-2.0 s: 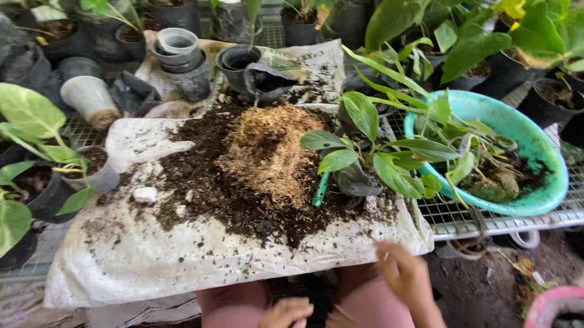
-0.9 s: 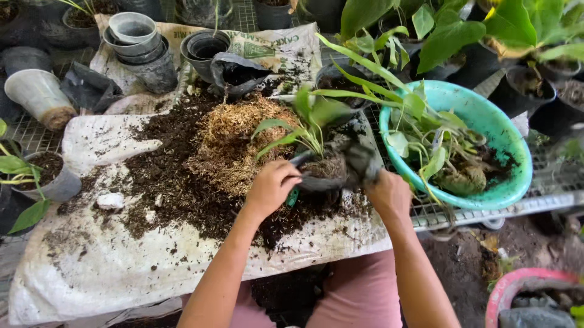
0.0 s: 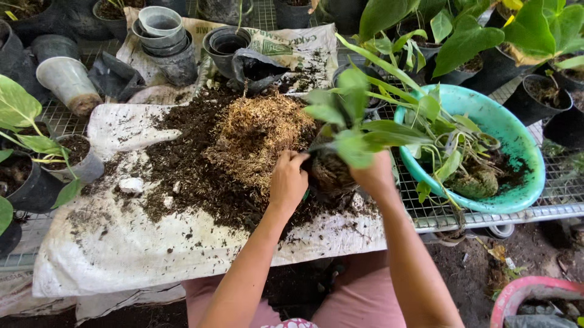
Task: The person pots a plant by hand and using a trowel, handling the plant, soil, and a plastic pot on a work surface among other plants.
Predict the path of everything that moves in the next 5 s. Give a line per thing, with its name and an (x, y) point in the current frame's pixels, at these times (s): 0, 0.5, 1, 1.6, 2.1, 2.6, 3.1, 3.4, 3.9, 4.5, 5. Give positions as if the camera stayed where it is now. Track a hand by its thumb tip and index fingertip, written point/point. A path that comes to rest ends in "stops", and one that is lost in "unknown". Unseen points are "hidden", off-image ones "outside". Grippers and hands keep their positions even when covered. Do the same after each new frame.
small leafy plant with root ball: (342, 141) (333, 108) (303, 157) (309, 162) (309, 162) (309, 162) (309, 162) (309, 162) (317, 111) (251, 100) (191, 104)
black plastic grow bag: (319, 146) (273, 89) (238, 56) (369, 79) outside (530, 114) (503, 130) (511, 136) stops
left hand: (301, 171)/(307, 162) (237, 79)/(256, 51) (196, 42)/(211, 20) (360, 107)/(361, 64) (368, 149)/(373, 119) (275, 185)/(263, 156) (259, 187)/(255, 164) (269, 202)/(274, 183) (259, 190)/(261, 170) (281, 117)/(266, 109) (218, 111)/(216, 109)
right hand: (339, 157)/(346, 155) (325, 122)/(331, 122) (332, 154)/(313, 148) (386, 96)/(377, 85) outside (532, 136)/(532, 132) (511, 137)/(499, 128) (392, 169)/(382, 153) (316, 122)/(317, 118) (271, 118)/(281, 111) (312, 174)/(326, 181)

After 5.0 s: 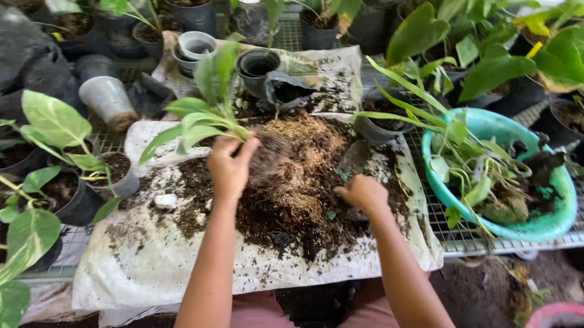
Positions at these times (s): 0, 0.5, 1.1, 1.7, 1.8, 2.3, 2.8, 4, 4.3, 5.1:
small leafy plant with root ball: (233, 132) (203, 141) (183, 172) (160, 187) (160, 187) (160, 187) (167, 182) (173, 191) (192, 182) (157, 191)
green-handled trowel: (347, 169) (347, 169) (347, 169) (331, 140) (326, 126) (285, 139) (232, 190) (226, 189) (244, 192) (243, 182)
left hand: (256, 138)/(253, 135) (232, 152)/(225, 155) (204, 180)/(192, 182) (340, 176)/(323, 167) (352, 159)/(332, 160) (273, 180)/(274, 198) (193, 191)/(182, 188) (200, 189)/(190, 194) (204, 192)/(193, 186) (203, 191)/(192, 188)
right hand: (336, 195)/(349, 202) (346, 191)/(351, 195) (362, 160)/(365, 160) (335, 122)/(344, 118) (328, 115)/(336, 109) (313, 180)/(303, 151) (248, 218)/(242, 197) (238, 218)/(236, 195) (249, 212)/(244, 185) (261, 216)/(258, 191)

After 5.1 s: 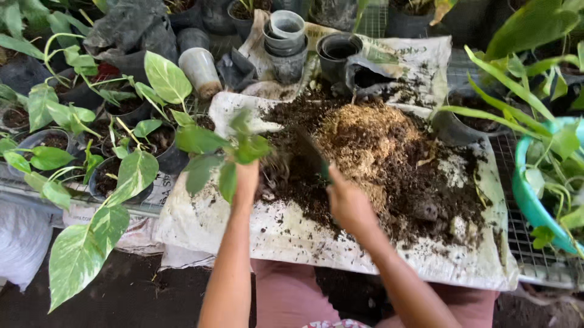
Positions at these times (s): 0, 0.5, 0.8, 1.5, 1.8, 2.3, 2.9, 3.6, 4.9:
small leafy plant with root ball: (235, 153) (251, 137) (260, 151) (251, 165) stops
green-handled trowel: (315, 157) (424, 190) (396, 199) (428, 201) (422, 212) (436, 210) (489, 242) (428, 190) (393, 153)
pile of soil and rice husks: (365, 157) (365, 157) (365, 157) (365, 157) (365, 157) (365, 157) (365, 157) (361, 146) (376, 149)
left hand: (276, 159)/(265, 155) (289, 149)/(276, 149) (296, 176)/(282, 177) (405, 251)/(388, 195) (410, 250)/(393, 197) (399, 246)/(387, 190) (399, 251)/(377, 191) (401, 213)/(383, 162) (366, 99)/(358, 81)
right hand: (329, 192)/(328, 167) (473, 235)/(459, 201) (433, 226)/(419, 207) (451, 234)/(443, 211) (445, 246)/(439, 224) (461, 246)/(452, 223) (502, 276)/(503, 259) (437, 211)/(434, 199) (433, 188)/(417, 162)

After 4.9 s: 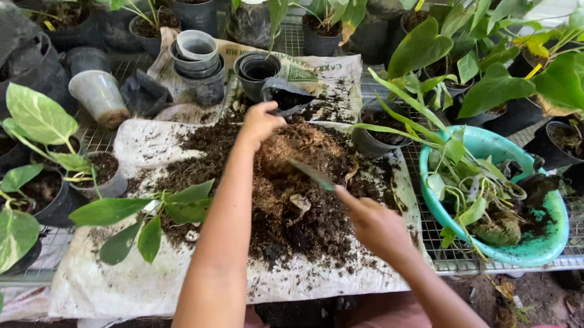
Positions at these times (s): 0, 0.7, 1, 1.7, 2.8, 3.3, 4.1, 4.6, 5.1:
black plastic grow bag: (287, 96) (283, 53) (295, 129) (246, 69) (540, 170) stops
green-handled trowel: (316, 177) (335, 188) (381, 196) (349, 198) (352, 220) (352, 220) (333, 173) (369, 181) (333, 177)
pile of soil and rice husks: (297, 178) (293, 170) (292, 176) (292, 176) (292, 176) (292, 176) (286, 170) (292, 175) (296, 180)
dirty white stone: (299, 202) (299, 202) (299, 202) (299, 202) (299, 202) (299, 202) (270, 187) (251, 177) (245, 180)
left hand: (287, 122)/(278, 104) (264, 54)/(254, 59) (268, 153)/(276, 145) (207, 82)/(214, 68) (324, 197)/(319, 174) (263, 216)/(256, 196) (308, 214)/(307, 201) (261, 177)/(252, 161) (305, 192)/(277, 154)
right hand: (354, 209)/(337, 185) (363, 231)/(359, 204) (396, 235)/(398, 206) (362, 239)/(366, 215) (533, 193)/(530, 169) (428, 240)/(409, 228) (362, 209)/(352, 184) (381, 209)/(379, 193) (334, 206)/(333, 185)

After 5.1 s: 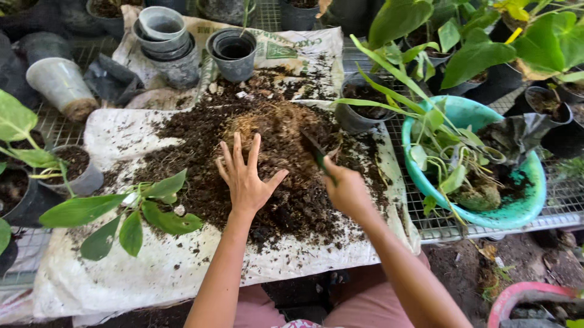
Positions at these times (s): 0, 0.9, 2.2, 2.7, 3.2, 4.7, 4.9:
green-handled trowel: (318, 155) (334, 158) (266, 134) (311, 171) (309, 154) (324, 172) (351, 174)
left hand: (288, 171)/(257, 134) (281, 165)/(273, 156) (241, 135)/(234, 113) (250, 140)/(247, 123) (263, 154)/(262, 140) (249, 95)/(254, 96) (233, 128)/(247, 123)
right hand: (319, 184)/(318, 163) (339, 184)/(338, 165) (287, 159)/(276, 139) (338, 204)/(329, 182) (318, 182)/(316, 165) (347, 207)/(341, 187) (374, 213)/(366, 185)

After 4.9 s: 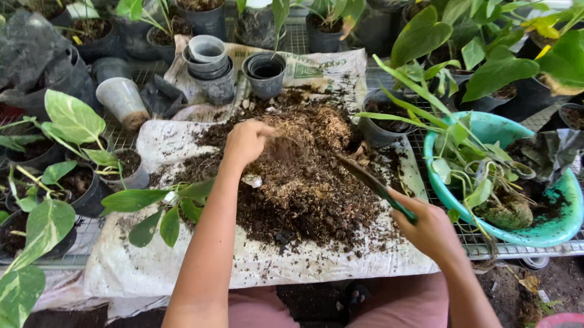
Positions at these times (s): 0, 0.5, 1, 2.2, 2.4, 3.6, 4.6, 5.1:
green-handled trowel: (370, 180) (303, 183) (354, 189) (335, 165) (337, 161) (307, 162) (299, 177) (303, 190)
pile of soil and rice husks: (301, 173) (290, 167) (293, 170) (295, 164) (299, 167) (290, 163) (294, 159) (298, 158)
left hand: (263, 135)/(275, 132) (283, 223)/(256, 194) (276, 221)/(249, 196) (265, 150)/(249, 130) (275, 139)/(270, 127) (211, 163)/(214, 150) (279, 197)/(271, 189) (288, 196)/(284, 187)
right hand: (392, 217)/(384, 190) (333, 202)/(318, 184) (391, 219)/(379, 198) (361, 189)/(356, 174) (362, 188)/(357, 173) (328, 186)/(318, 167) (327, 207)/(319, 191) (332, 218)/(322, 199)

